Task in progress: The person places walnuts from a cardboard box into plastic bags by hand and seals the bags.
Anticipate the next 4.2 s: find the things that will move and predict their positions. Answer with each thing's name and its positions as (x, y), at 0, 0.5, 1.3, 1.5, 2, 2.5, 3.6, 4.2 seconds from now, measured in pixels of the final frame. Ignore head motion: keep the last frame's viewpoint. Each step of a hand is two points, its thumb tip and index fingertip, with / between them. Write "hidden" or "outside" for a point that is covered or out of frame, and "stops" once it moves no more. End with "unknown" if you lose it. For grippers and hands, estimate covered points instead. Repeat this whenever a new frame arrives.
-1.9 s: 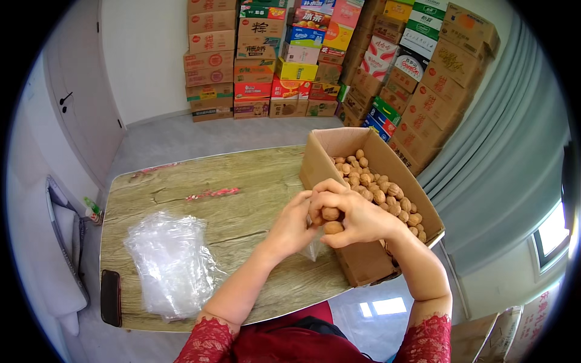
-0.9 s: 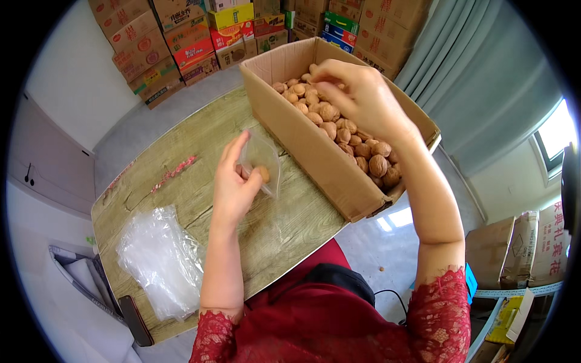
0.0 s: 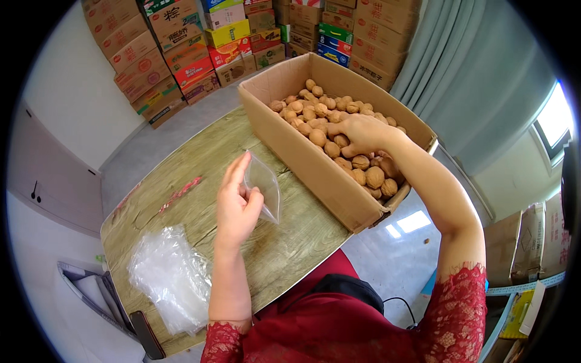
clear zip bag: (261, 191) (261, 190) (252, 193) (259, 193) (252, 197) (255, 200) (262, 193) (274, 200)
handful of walnuts: (343, 138) (314, 101) (248, 192) (260, 200) (257, 200) (258, 204) (264, 210) hidden
handful of walnuts: hidden hidden hidden hidden hidden hidden (315, 126) (269, 172)
left hand: (254, 191)/(247, 153) (257, 189)/(244, 154) (243, 189)/(233, 156) (246, 190)/(245, 160) (233, 195)/(240, 165) (236, 191)/(241, 167) (243, 193)/(243, 164) (253, 192)/(250, 161)
right hand: (346, 153)/(329, 137) (295, 115)/(297, 109) (252, 167)/(245, 157) (312, 121)/(306, 95) (313, 152)/(306, 120) (307, 150)/(304, 124) (305, 142)/(307, 126) (266, 181)/(244, 159)

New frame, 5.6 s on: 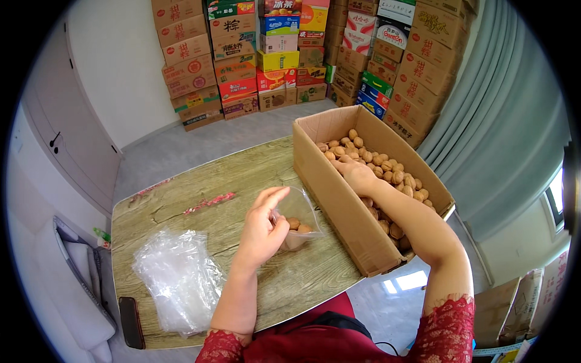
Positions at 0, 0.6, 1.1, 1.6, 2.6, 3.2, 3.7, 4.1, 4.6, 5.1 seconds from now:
clear zip bag: (298, 222) (298, 223) (301, 230) (293, 230) (294, 224) (294, 222) (297, 221) (296, 234) (291, 236) (290, 236)
handful of walnuts: hidden (350, 158) (292, 183) (293, 220) hidden hidden hidden hidden hidden hidden
handful of walnuts: hidden hidden hidden hidden hidden (354, 165) (354, 145) (283, 193) (290, 196) hidden
right hand: (332, 186)/(325, 164) (338, 165)/(336, 153) (278, 187)/(275, 175) (290, 188)/(279, 188) (340, 179)/(349, 161) (349, 181)/(349, 167) (348, 159)/(346, 144) (281, 208)/(275, 187) (279, 201)/(270, 182) (274, 205)/(268, 194)

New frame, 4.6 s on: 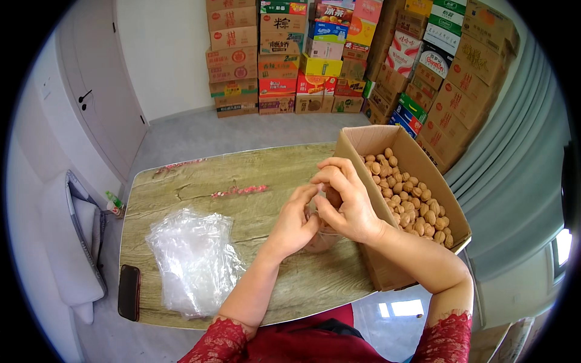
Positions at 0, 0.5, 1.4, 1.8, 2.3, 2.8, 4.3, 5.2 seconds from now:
clear zip bag: (320, 238) (319, 238) (320, 236) (321, 248) (326, 253) (327, 252) (325, 254) (334, 243)
left hand: (320, 214)/(322, 192) (317, 213)/(321, 191) (290, 218)/(294, 215) (284, 224)/(285, 216) (298, 229)/(298, 224) (300, 229)/(298, 226) (311, 230)/(308, 228) (329, 265)/(330, 222)
right hand: (319, 201)/(315, 181) (313, 204)/(309, 192) (360, 245)/(354, 238) (352, 255)/(357, 240) (354, 262)/(359, 255) (358, 261)/(362, 259) (356, 257)/(359, 255) (356, 257)/(365, 241)

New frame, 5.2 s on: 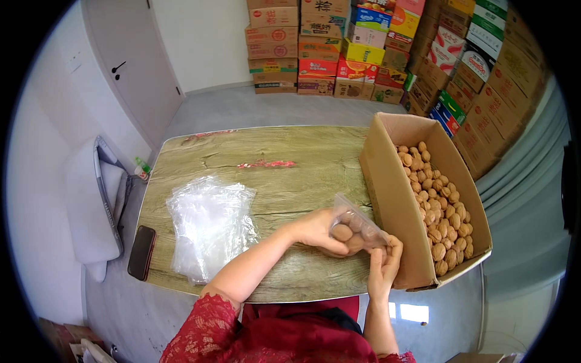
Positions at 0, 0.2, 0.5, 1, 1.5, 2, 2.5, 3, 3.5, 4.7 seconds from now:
clear zip bag: (354, 230) (348, 219) (291, 168) (250, 156) stops
clear zip bag: hidden hidden hidden hidden (212, 226) (268, 223) (344, 237) (356, 224) (362, 217) (352, 230)
handful of walnuts: hidden hidden hidden hidden hidden hidden hidden hidden (423, 203) (370, 210)
left hand: (345, 252)/(354, 208) (348, 227)/(342, 202) (299, 149)/(301, 154) (231, 140)/(226, 139) (197, 206)/(196, 199) (259, 206)/(265, 204) (351, 264)/(342, 229) (354, 231)/(348, 222) (352, 224)/(350, 220) (353, 210)/(355, 205)
right hand: (374, 248)/(386, 234) (358, 261)/(388, 236) (351, 270)/(364, 251) (344, 271)/(349, 258) (342, 271)/(345, 260) (331, 255)/(325, 239) (426, 226)/(428, 200) (404, 221)/(404, 199) (412, 213)/(415, 200) (365, 212)/(369, 193)

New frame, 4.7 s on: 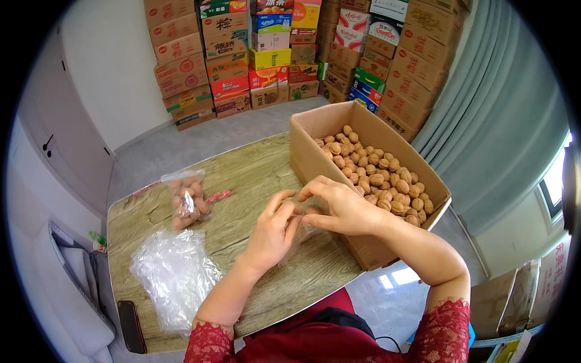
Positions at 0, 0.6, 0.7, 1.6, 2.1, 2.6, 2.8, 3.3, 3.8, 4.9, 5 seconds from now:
handful of walnuts: (312, 212) (305, 241) (304, 242) (303, 238) (298, 239) hidden hidden hidden hidden hidden hidden
handful of walnuts: hidden hidden hidden hidden (367, 165) (302, 207) (300, 238) stops
handful of walnuts: hidden hidden hidden hidden hidden hidden hidden hidden hidden (360, 174) (369, 162)
left hand: (298, 218)/(297, 212) (295, 224)/(296, 222) (290, 225)/(296, 218) (280, 226)/(295, 209) (279, 230)/(297, 209) (281, 226)/(294, 205) (281, 226)/(295, 203) (278, 226)/(293, 202) (282, 224)/(291, 205) (282, 230)/(292, 207) (283, 229)/(293, 206)
right hand: (309, 215)/(306, 196) (359, 217)/(344, 185) (356, 216)/(342, 184) (351, 201)/(341, 188) (357, 180)/(350, 160) (299, 233)/(283, 199) (294, 230)/(282, 202) (322, 179)/(313, 169) (346, 204)/(338, 181) (350, 182)/(353, 177) (355, 167)/(359, 166)

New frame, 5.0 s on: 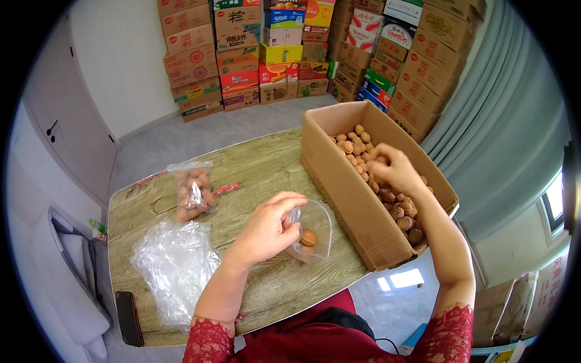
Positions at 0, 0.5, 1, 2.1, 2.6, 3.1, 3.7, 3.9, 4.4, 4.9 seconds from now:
handful of walnuts: (381, 163) (308, 205) (310, 236) (309, 238) (311, 237) hidden hidden hidden hidden hidden
handful of walnuts: hidden hidden hidden hidden (370, 179) (314, 218) (312, 232) stops
handful of walnuts: hidden hidden hidden hidden hidden hidden hidden hidden (372, 187) (369, 164)
right hand: (368, 167)/(371, 167) (296, 211)/(294, 192) (366, 167)/(362, 156) (361, 200)/(352, 187) (360, 188)/(357, 183) (321, 233)/(303, 211) (372, 201)/(364, 182) (355, 207)/(348, 185) (361, 198)/(352, 184) (361, 177)/(360, 161)

